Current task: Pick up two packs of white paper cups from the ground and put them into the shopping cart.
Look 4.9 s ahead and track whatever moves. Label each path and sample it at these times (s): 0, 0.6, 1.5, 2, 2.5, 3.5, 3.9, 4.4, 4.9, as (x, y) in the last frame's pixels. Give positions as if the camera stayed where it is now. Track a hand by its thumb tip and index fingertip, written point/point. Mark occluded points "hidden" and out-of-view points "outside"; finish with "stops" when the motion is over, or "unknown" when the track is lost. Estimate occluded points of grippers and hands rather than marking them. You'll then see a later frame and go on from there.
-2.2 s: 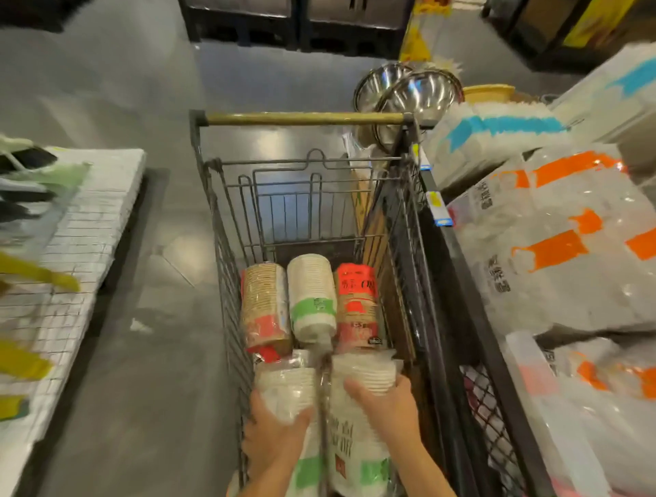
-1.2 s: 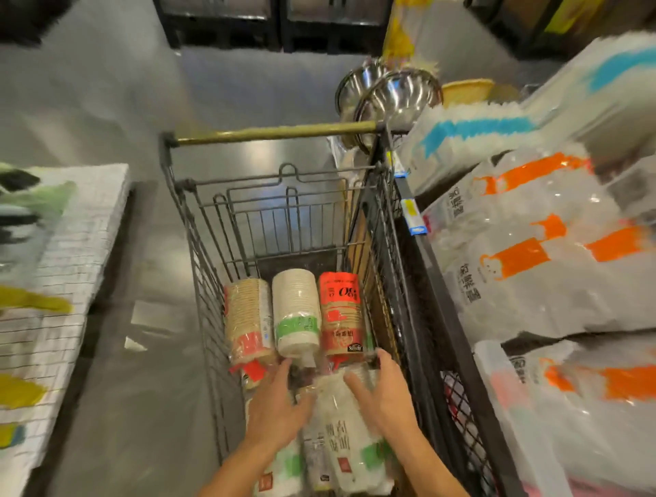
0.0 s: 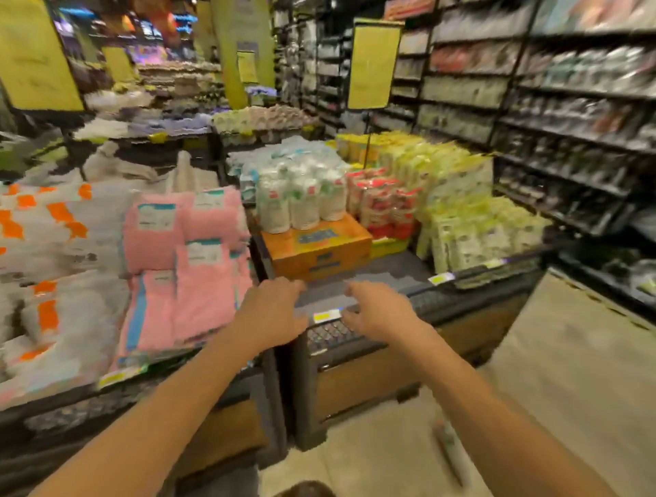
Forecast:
white paper cup pack with green label: hidden (468, 455) (468, 455) (471, 451) (474, 394) (516, 405) outside outside outside
white paper cup pack with green label: hidden (482, 424) (482, 424) (481, 420) (504, 381) (493, 305) (355, 406) (112, 425) outside
left hand: (312, 317)/(307, 292) (615, 397)/(593, 373) (491, 386)/(480, 385) (478, 438)/(448, 434) (476, 390)/(450, 380) (445, 373)/(376, 444) outside outside outside
right hand: (339, 310)/(349, 296) outside (513, 381)/(514, 380) (474, 418)/(486, 404) (496, 373)/(506, 362) (479, 316)/(440, 240) (330, 439)/(288, 307) (77, 468)/(54, 355) outside

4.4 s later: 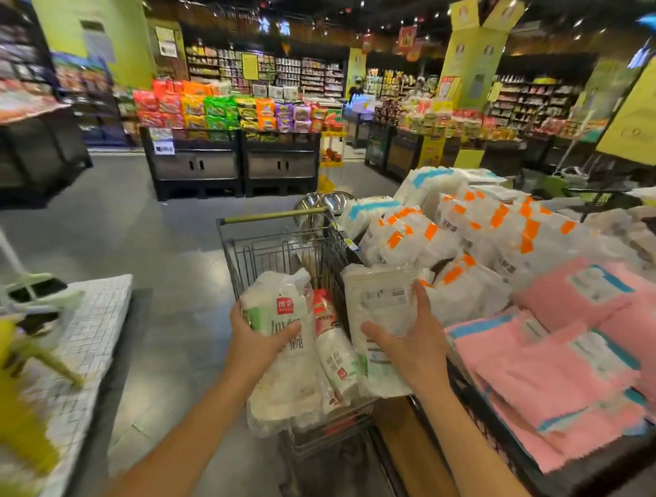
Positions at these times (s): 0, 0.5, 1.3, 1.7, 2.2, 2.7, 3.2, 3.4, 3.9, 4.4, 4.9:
white paper cup pack with green label: (283, 354) (308, 325) (296, 358) (301, 320) stops
white paper cup pack with green label: (383, 330) (351, 311) (318, 334) (330, 341) stops
left hand: (298, 327)/(245, 298) (314, 318)/(282, 314) (295, 354)/(281, 351) (310, 301)/(303, 299) (352, 238)/(351, 229) (436, 310)/(448, 298) unknown
right hand: (360, 325)/(415, 279) (338, 310)/(366, 286) (303, 333)/(329, 315) (322, 292)/(332, 292) (362, 241)/(371, 239) (466, 335)/(495, 335) unknown

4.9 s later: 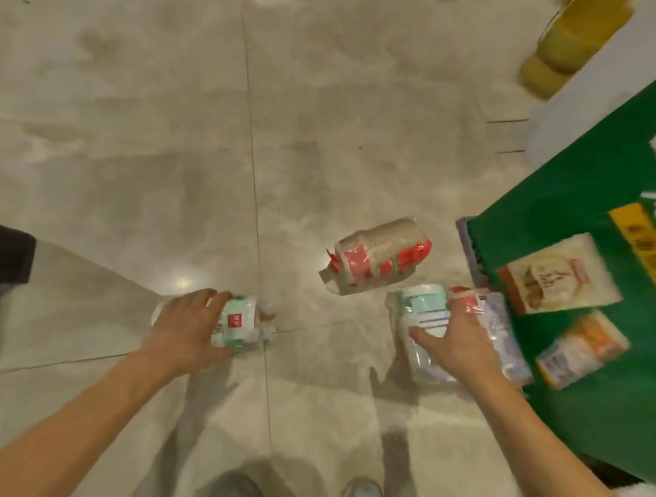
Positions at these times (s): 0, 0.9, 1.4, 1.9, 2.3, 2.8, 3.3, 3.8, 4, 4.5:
white paper cup pack with green label: (217, 323) (83, 371) hidden hidden hidden hidden hidden hidden hidden hidden
white paper cup pack with green label: (428, 333) (412, 323) hidden hidden hidden hidden hidden hidden hidden hidden
left hand: (243, 353)/(232, 297) (31, 397)/outside unknown
right hand: (405, 328)/(438, 315) (344, 344)/(456, 252) unknown

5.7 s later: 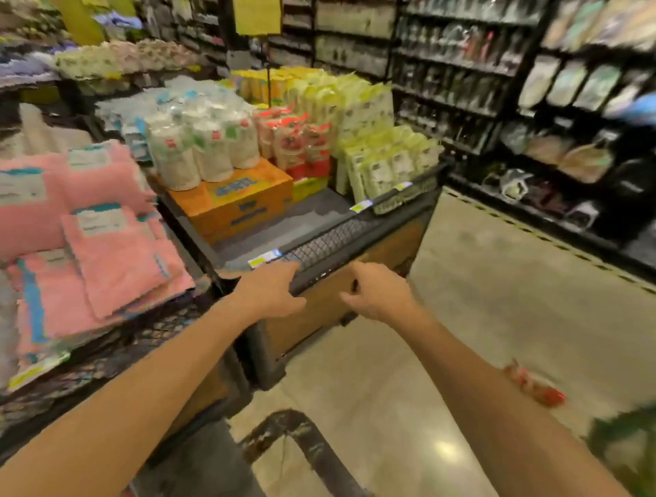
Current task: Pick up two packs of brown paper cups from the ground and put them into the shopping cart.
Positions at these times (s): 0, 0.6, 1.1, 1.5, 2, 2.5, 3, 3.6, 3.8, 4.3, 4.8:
brown paper cup pack with bright red label: (535, 384) (535, 384) (535, 384) (535, 384) (535, 384) (545, 386) (553, 375) outside outside outside outside
brown paper cup pack with pale red label: hidden (548, 467) (548, 467) (548, 467) (548, 467) (554, 478) (562, 449) outside outside outside outside
left hand: (306, 300)/(300, 272) (575, 321)/(571, 294) (644, 302)/(648, 290) outside (623, 351)/(627, 345) (564, 398)/(563, 383) (567, 381)/(571, 362) outside outside outside outside
right hand: (335, 294)/(350, 283) (615, 330)/(624, 321) outside outside (635, 384)/(646, 399) (554, 430)/(594, 456) (581, 408)/(609, 436) outside outside outside outside

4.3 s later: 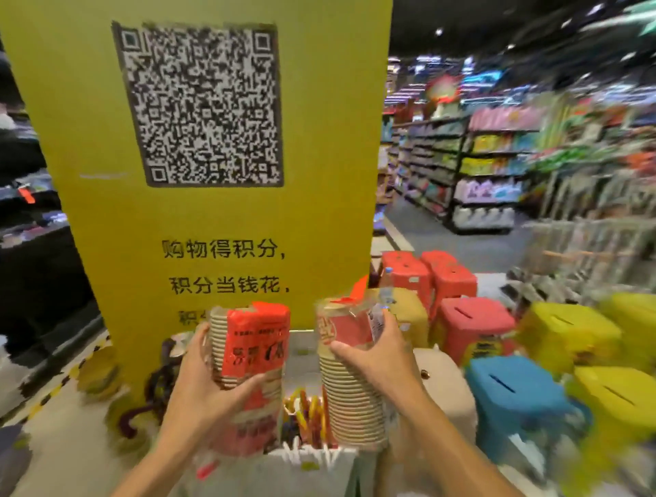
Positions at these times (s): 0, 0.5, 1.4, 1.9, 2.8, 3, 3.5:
brown paper cup pack with bright red label: (247, 377) outside hidden hidden hidden hidden hidden
brown paper cup pack with pale red label: (352, 369) outside hidden hidden hidden hidden hidden
left hand: (276, 381)/(233, 320) outside unknown
right hand: (331, 345)/(372, 310) outside unknown

